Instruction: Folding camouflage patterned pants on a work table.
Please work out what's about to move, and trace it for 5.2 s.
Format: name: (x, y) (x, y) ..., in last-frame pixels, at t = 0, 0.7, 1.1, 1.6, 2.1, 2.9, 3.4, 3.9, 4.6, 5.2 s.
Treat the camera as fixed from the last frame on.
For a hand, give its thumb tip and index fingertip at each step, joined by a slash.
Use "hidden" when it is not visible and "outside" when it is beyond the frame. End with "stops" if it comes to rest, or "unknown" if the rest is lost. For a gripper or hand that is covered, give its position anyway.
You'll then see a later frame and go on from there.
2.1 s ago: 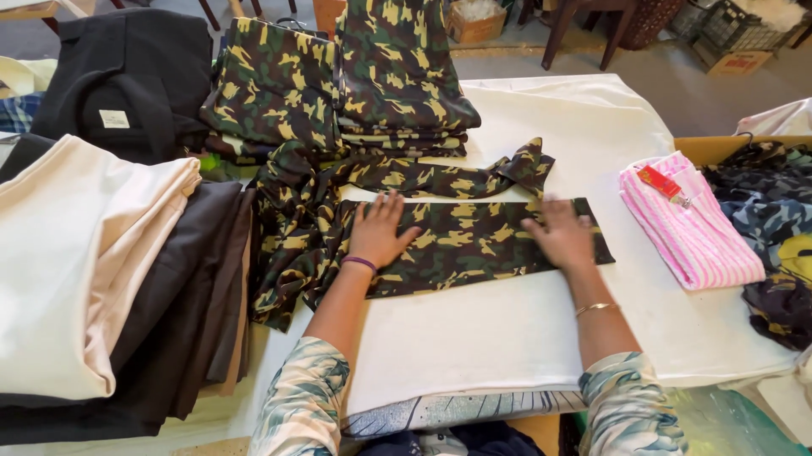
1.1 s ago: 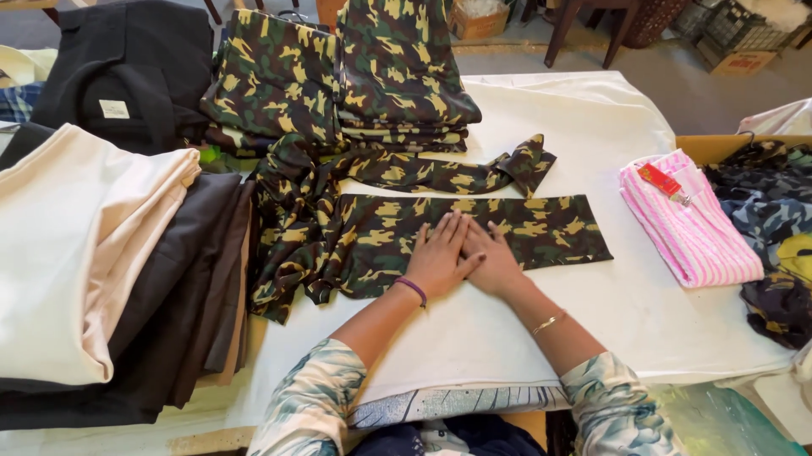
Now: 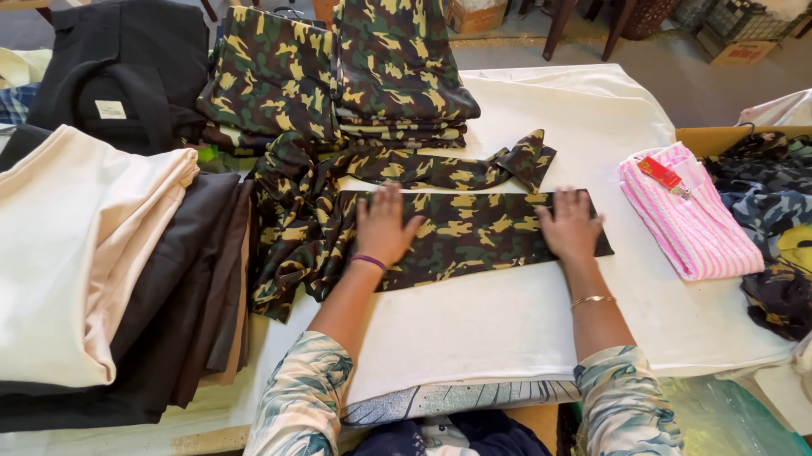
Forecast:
left hand: (426, 220)/(400, 185) (450, 231)/(426, 189) (442, 231)/(427, 196) (472, 247)/(462, 203) (413, 215)/(389, 182) (471, 247)/(457, 207) (423, 219)/(405, 188) (426, 225)/(411, 191) (403, 214)/(383, 183) (423, 222)/(402, 190)
right hand: (532, 210)/(551, 187) (511, 219)/(525, 193) (496, 220)/(506, 194) (462, 252)/(458, 217) (532, 213)/(556, 187) (482, 227)/(493, 198) (527, 211)/(546, 190) (527, 213)/(546, 187) (545, 210)/(568, 187) (516, 219)/(531, 193)

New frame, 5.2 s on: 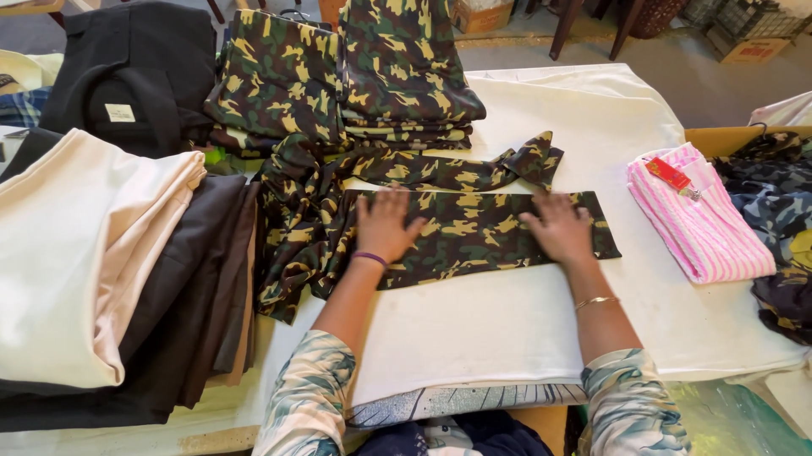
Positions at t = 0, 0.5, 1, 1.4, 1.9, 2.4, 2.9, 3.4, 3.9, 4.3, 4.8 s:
camouflage patterned pants: (405, 223) (405, 223) (405, 223) (405, 223) (405, 223) (408, 221) (421, 217) (419, 221) (427, 209) (417, 227) (409, 225)
left hand: (426, 219)/(405, 187) (470, 251)/(462, 212) (458, 242)/(446, 203) (434, 227)/(422, 194) (471, 253)/(463, 211) (425, 179)/(419, 161) (405, 160)/(404, 157) (436, 192)/(436, 175) (403, 135)/(401, 133) (403, 261)/(406, 256) (432, 264)/(431, 263)
right hand: (520, 217)/(534, 190) (469, 243)/(473, 208) (501, 218)/(515, 189) (525, 216)/(541, 190) (481, 236)/(486, 205) (526, 213)/(538, 194) (574, 188)/(591, 173) (639, 176)/(642, 173) (616, 181)/(622, 174) (589, 234)/(596, 231) (588, 212)/(595, 198)

